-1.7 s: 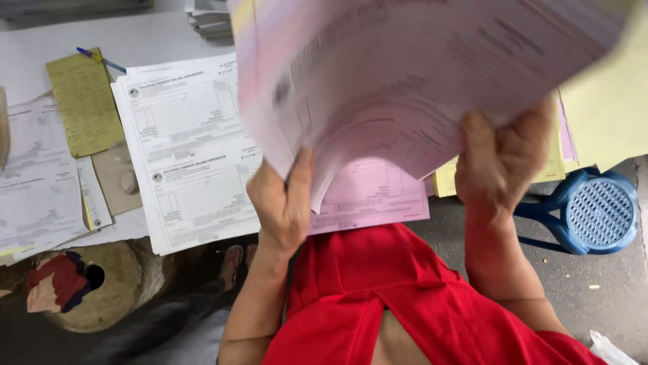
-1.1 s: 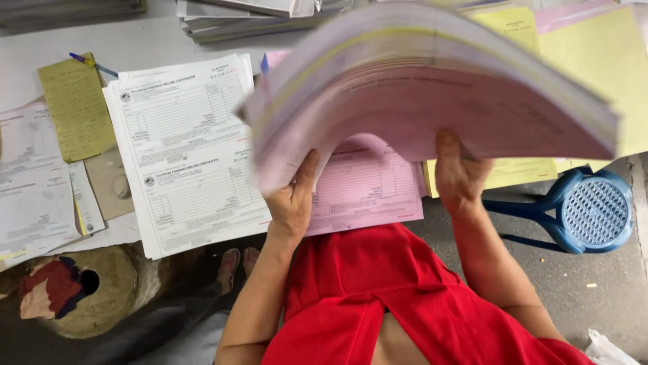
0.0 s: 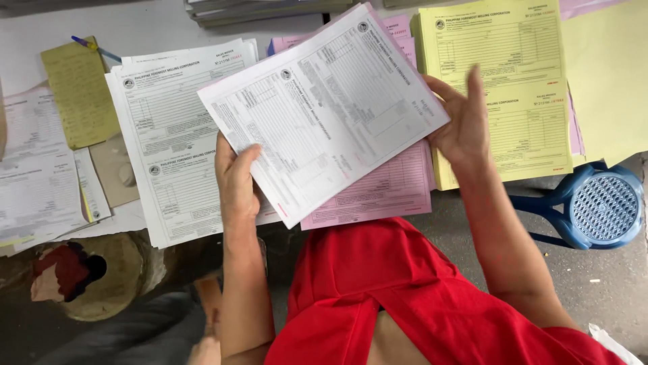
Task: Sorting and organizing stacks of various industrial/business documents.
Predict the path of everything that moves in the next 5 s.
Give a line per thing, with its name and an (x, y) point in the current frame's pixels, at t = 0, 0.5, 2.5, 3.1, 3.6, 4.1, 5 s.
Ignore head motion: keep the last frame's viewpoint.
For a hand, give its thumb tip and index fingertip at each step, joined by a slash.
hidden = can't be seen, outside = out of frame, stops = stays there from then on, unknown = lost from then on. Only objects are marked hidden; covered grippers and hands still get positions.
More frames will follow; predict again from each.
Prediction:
thick stack of collated forms with white top sheet: (324, 114) (346, 125) outside outside outside outside outside
left hand: (257, 141)/(241, 115) (247, 171)/(220, 149) unknown
right hand: (469, 75)/(418, 79) (420, 122)/(433, 95) outside outside outside outside outside

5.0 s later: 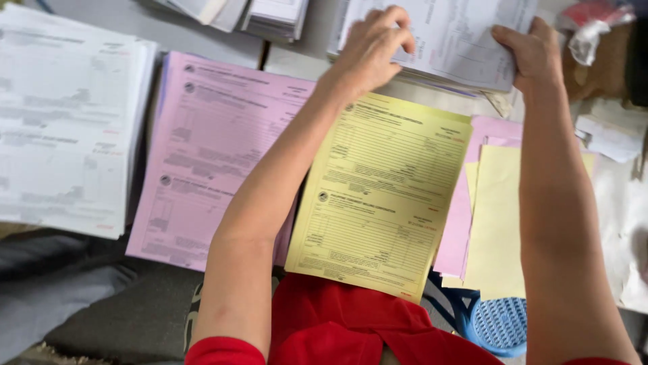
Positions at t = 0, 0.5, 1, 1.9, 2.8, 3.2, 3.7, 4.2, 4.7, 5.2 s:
thick stack of collated forms with white top sheet: (440, 30) (456, 37) (467, 32) (461, 50) stops
worn flat metal bar: (497, 102) (497, 102) (497, 102) (512, 116) (554, 99) (499, 81) (473, 62) stops
loose bunch of blank yellow and pink sheets: (501, 213) (501, 213) (501, 213) (501, 213) (501, 213) (501, 213) (501, 213) (501, 213) (501, 213) (529, 239)
left hand: (402, 63)/(412, 53) (358, 68)/(369, 35) (368, 70)/(379, 36) (396, 83)/(415, 51) (395, 75)/(417, 58) (436, 52)/(444, 46) (406, 138)/(420, 128) (282, 240)/(294, 226) (303, 236)/(316, 206) (491, 176)/(513, 161)
right hand: (497, 28)/(505, 20) (504, 36)/(514, 22) (511, 40)/(526, 23) (521, 125)/(509, 136) (573, 159)/(566, 160) (539, 138)/(520, 138) (525, 182)/(523, 186) (480, 252)/(492, 236) (539, 304)/(533, 296) (502, 275)/(497, 262)

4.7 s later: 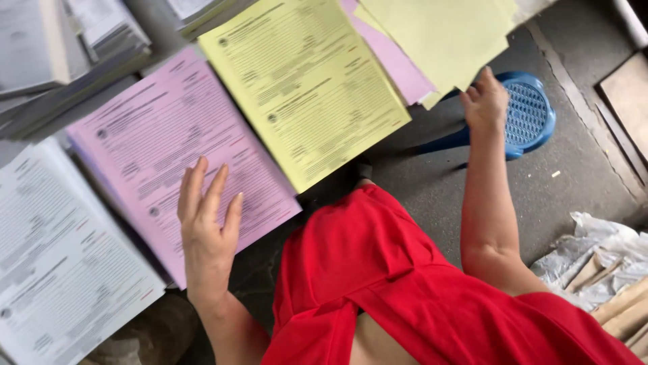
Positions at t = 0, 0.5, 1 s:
loose bunch of blank yellow and pink sheets: (435, 35) (389, 41) (380, 68)
left hand: (244, 195)/(230, 169) (332, 24)/outside (333, 8)/(307, 1)
right hand: (486, 68)/(482, 69) (439, 80)/(431, 77) (423, 98)/(426, 89)

